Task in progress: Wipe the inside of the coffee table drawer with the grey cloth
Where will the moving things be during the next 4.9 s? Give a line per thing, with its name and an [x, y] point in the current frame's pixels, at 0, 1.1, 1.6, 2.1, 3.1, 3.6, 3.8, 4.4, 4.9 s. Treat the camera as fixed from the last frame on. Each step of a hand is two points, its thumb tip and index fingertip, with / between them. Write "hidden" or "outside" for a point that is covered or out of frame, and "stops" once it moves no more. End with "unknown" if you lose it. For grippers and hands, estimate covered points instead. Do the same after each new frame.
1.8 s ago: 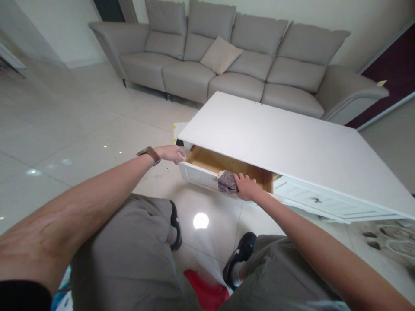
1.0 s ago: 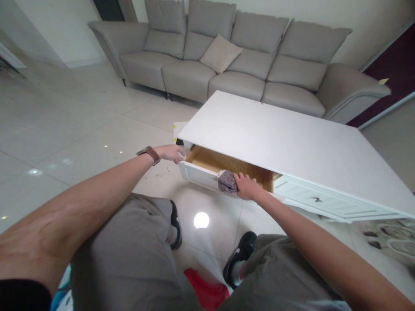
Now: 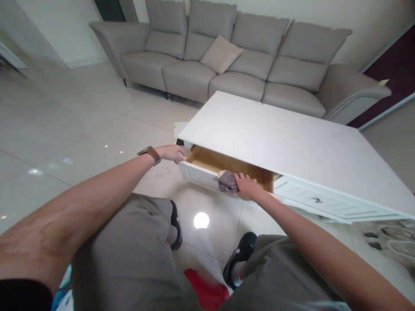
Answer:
grey cloth: [228, 181] [181, 162] [185, 181] [231, 200] [189, 172] [235, 180] [263, 192] [272, 191] [272, 190]
left hand: [185, 161]/[186, 158] [180, 143]/[182, 145] [191, 156]/[194, 155] [192, 167]/[193, 168] [189, 155]/[189, 149] [197, 158]/[194, 157] [197, 161]/[193, 159] [189, 160]/[187, 160] [191, 160]/[187, 159]
right hand: [238, 191]/[233, 175] [176, 172]/[172, 167] [183, 201]/[182, 202] [229, 216]/[228, 214] [193, 187]/[190, 185] [248, 195]/[236, 182] [278, 207]/[266, 191] [276, 207]/[282, 192] [273, 206]/[282, 193]

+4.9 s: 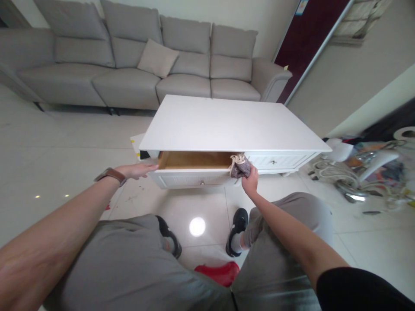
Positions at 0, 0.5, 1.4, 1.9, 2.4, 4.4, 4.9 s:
grey cloth: [240, 166] [240, 166] [239, 167] [243, 166] [228, 188] [221, 189] [220, 178]
left hand: [161, 165]/[158, 167] [159, 164]/[157, 167] [162, 164]/[157, 167] [163, 164]/[158, 169] [161, 166]/[158, 168] [168, 171]/[161, 169] [172, 171]/[163, 172]
right hand: [245, 177]/[247, 165] [244, 178]/[247, 166] [243, 178]/[247, 165] [245, 178]/[251, 167] [219, 182]/[218, 184] [217, 186]/[219, 185] [218, 176]/[220, 173]

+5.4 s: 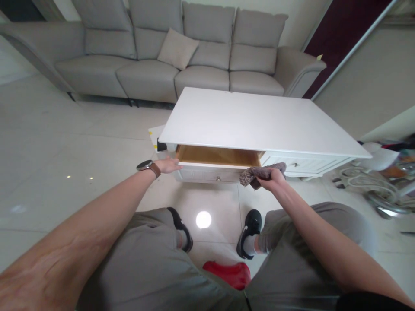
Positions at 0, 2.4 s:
grey cloth: [261, 175] [225, 187]
right hand: [264, 169]/[264, 165] [227, 193]/[225, 192]

